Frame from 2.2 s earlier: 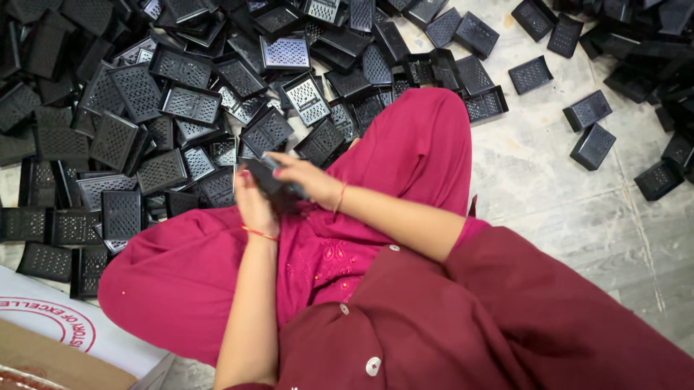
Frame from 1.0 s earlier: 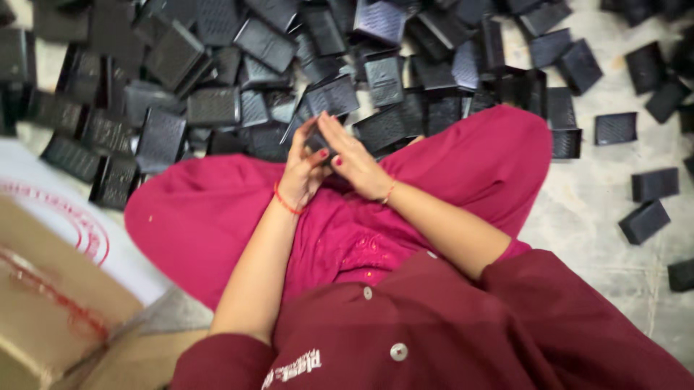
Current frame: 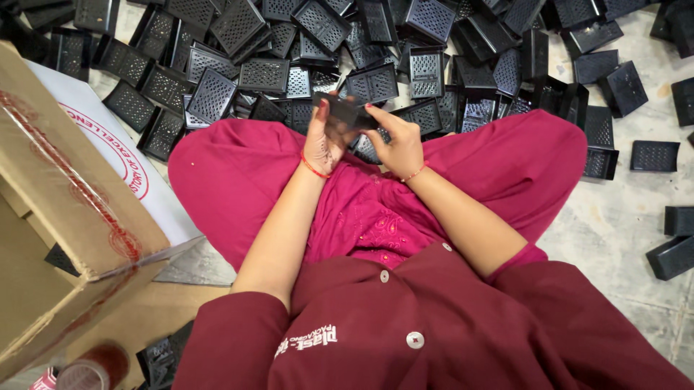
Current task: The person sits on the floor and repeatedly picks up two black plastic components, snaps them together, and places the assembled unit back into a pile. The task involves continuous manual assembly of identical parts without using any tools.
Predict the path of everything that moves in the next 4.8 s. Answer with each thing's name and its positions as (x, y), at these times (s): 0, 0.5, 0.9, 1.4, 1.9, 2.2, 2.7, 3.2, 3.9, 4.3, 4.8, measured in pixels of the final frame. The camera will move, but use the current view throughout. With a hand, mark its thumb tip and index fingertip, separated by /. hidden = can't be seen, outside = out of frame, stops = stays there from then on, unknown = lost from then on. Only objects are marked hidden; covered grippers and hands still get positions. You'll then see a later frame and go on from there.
black perforated plastic half: hidden hidden hidden (303, 104) (308, 111) (314, 115) (337, 115) (339, 115) (344, 129) (337, 113) (327, 116)
black perforated plastic half: hidden hidden hidden (353, 134) (356, 102) (349, 92) (345, 110) (347, 112) (349, 124) (341, 108) (330, 112)
left hand: (321, 100)/(333, 93) outside (101, 203)/(59, 168) (331, 114)/(291, 87) (290, 99)/(288, 85) (307, 103)/(294, 83) (345, 118)/(330, 87) (344, 126)/(335, 90) (349, 127)/(339, 96) (317, 108)/(316, 85) (310, 106)/(308, 90)
right hand: (364, 131)/(367, 107) (378, 92)/(380, 61) (389, 89)/(396, 60) (345, 119)/(342, 107) (344, 139)/(334, 105) (350, 129)/(341, 98) (346, 124)/(337, 88) (350, 129)/(337, 99) (356, 137)/(343, 105) (357, 136)/(355, 95) (348, 131)/(341, 109)

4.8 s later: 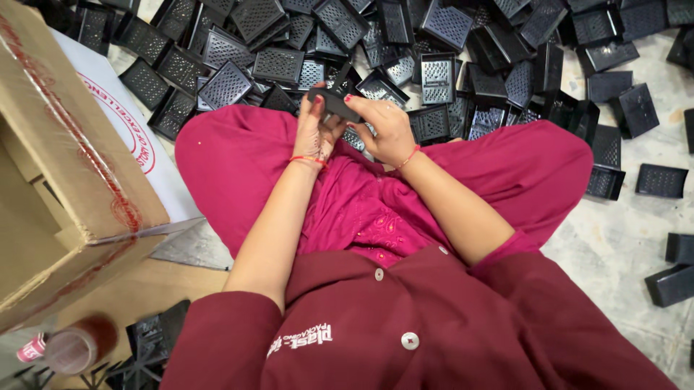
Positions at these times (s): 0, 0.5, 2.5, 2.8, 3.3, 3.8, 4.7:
black perforated plastic half: hidden hidden (342, 103) (354, 106) (356, 109) (352, 103) (352, 112)
black perforated plastic half: hidden hidden (334, 24) (354, 69) (366, 105) (359, 101) (358, 109)
left hand: (317, 94)/(318, 80) outside (313, 75)/(352, 62) (334, 79)/(352, 70) (354, 117)/(359, 81) (355, 115)/(356, 75) (358, 123)/(356, 88)
right hand: (353, 123)/(348, 100) (376, 113)/(385, 93) (339, 17)/outside (383, 83)/(372, 72) (360, 137)/(362, 95) (370, 125)/(358, 97) (372, 125)/(359, 102)

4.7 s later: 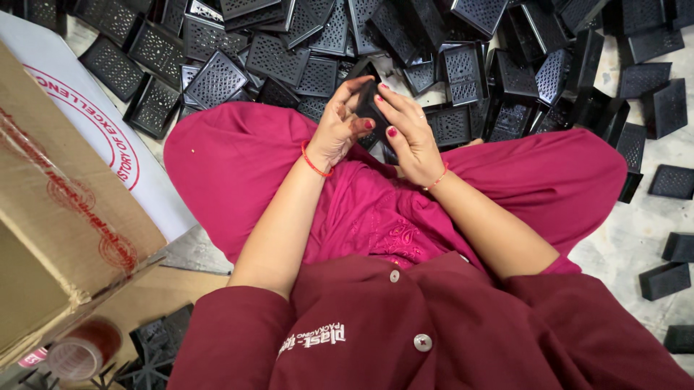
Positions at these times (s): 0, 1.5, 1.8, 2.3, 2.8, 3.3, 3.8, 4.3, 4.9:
black perforated plastic half: (367, 110) (359, 103) (360, 96) (195, 121) hidden hidden hidden hidden hidden
black perforated plastic half: (373, 107) (365, 97) (364, 90) (191, 109) hidden hidden hidden hidden hidden
black perforated plastic half: (276, 58) (276, 58) (276, 58) (276, 58) (276, 58) (265, 49) (262, 53) (340, 100) (358, 130)
black perforated plastic half: hidden hidden hidden (353, 82) (353, 82) (358, 75) (369, 68) (353, 97) (392, 137)
left hand: (373, 123)/(369, 79) (336, 90)/(354, 63) (327, 82)/(347, 66) (178, 143)/(167, 125) (28, 224)/outside (299, 81)/(296, 53) (305, 62)/(302, 24) (335, 99)/(354, 70) (333, 113)/(372, 109)
right hand: (389, 129)/(376, 102) (385, 133)/(383, 108) (390, 118)/(396, 97) (408, 83)/(398, 82) (363, 123)/(366, 83) (339, 112)/(347, 75) (360, 74)/(376, 62) (375, 115)/(371, 109) (400, 96)/(368, 95)

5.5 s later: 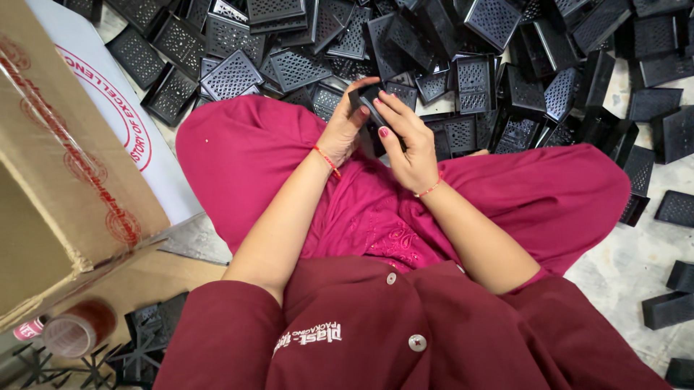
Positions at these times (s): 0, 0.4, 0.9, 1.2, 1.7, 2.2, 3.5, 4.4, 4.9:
black perforated plastic half: (369, 114) (370, 116) (373, 117) (372, 119) (362, 107) (355, 93) hidden hidden hidden
black perforated plastic half: (377, 110) (378, 112) (380, 113) (378, 116) (368, 102) (359, 88) hidden hidden hidden
black perforated plastic half: hidden hidden hidden hidden hidden hidden (323, 86) (368, 110) (378, 118)
black perforated plastic half: hidden hidden hidden hidden hidden hidden (389, 97) (377, 108) (385, 115)
left hand: (364, 108)/(373, 79) (370, 113)/(372, 73) (370, 119)/(376, 76) (370, 121)/(373, 83) (344, 92)/(355, 67) (329, 72)/(345, 69) (346, 108)/(331, 84) (376, 99)/(367, 70) (376, 127)/(385, 80)
right hand: (386, 131)/(379, 103) (393, 128)/(386, 100) (391, 131)/(380, 103) (391, 141)/(376, 100) (373, 132)/(379, 103) (379, 116)/(384, 98) (383, 116)/(393, 75) (385, 119)/(382, 85) (399, 144)/(391, 114)

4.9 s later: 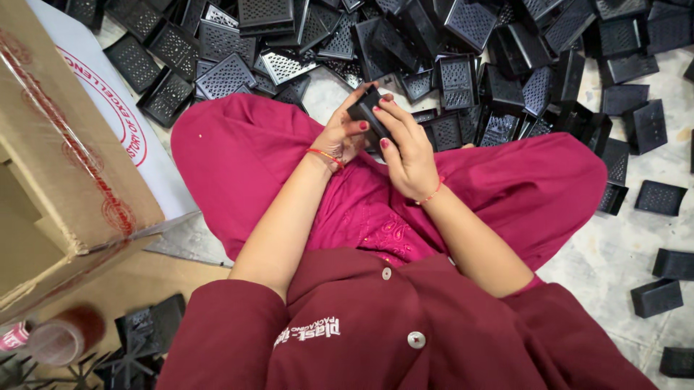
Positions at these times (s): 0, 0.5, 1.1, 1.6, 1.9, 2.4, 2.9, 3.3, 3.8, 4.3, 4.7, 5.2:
black perforated plastic half: (367, 117) (367, 118) (366, 122) (368, 119) (363, 121) (353, 109) (353, 105) (349, 105) hidden hidden hidden hidden
black perforated plastic half: (373, 114) (373, 115) (373, 120) (374, 116) (369, 118) (355, 101) (357, 100) (353, 103) hidden hidden hidden hidden
black perforated plastic half: hidden hidden hidden hidden hidden hidden hidden (375, 137) (375, 137) (375, 137) (371, 116) (366, 103)
black perforated plastic half: hidden hidden hidden hidden hidden hidden hidden hidden hidden (388, 90) (413, 79) (391, 95)
left hand: (365, 126)/(373, 82) (366, 131)/(370, 88) (372, 135)/(370, 92) (374, 135)/(370, 93) (369, 136)/(366, 96) (328, 104)/(344, 75) (338, 92)/(349, 75) (331, 81)/(337, 81) unknown
right hand: (388, 140)/(379, 111) (387, 140)/(376, 111) (388, 135)/(375, 108) (390, 140)/(376, 111) (374, 155)/(369, 109) (382, 129)/(390, 97) (371, 129)/(375, 106) (375, 120)/(372, 106) (368, 137)/(372, 107) (392, 109)/(396, 96) (415, 88)/(423, 74) (399, 109)/(406, 63)

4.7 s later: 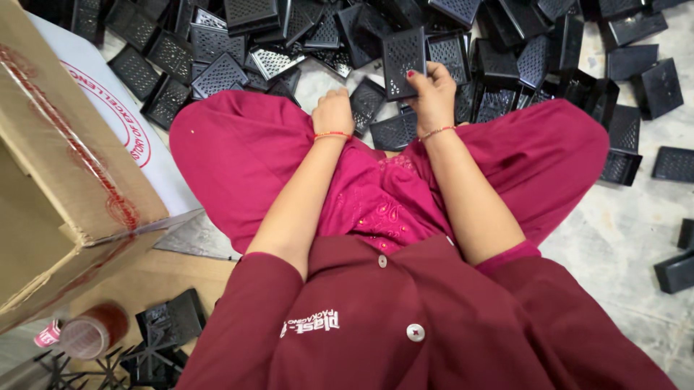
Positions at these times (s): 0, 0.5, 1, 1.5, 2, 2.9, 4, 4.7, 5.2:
black perforated plastic half: (364, 103) (356, 89) (355, 108) (351, 100) (349, 100) (337, 97) (342, 99) (381, 121) (358, 109)
black perforated plastic half: (404, 63) (382, 80) (373, 98) (361, 101) (358, 102) (341, 94) (344, 97) (389, 124) (366, 109)
left hand: (350, 111)/(347, 92) (350, 103)/(345, 75) (354, 111)/(342, 76) (358, 118)/(350, 75) (359, 122)/(351, 80) (312, 91)/(334, 72) (316, 97)/(345, 83) (381, 126)/(374, 87) (353, 107)/(359, 85)
right hand: (407, 71)/(415, 57) (392, 94)/(395, 46) (373, 104)/(374, 68) (369, 113)/(359, 87) (368, 124)/(355, 93) (367, 116)/(370, 90) (364, 114)/(371, 89) (387, 95)/(385, 86) (363, 112)/(362, 77)

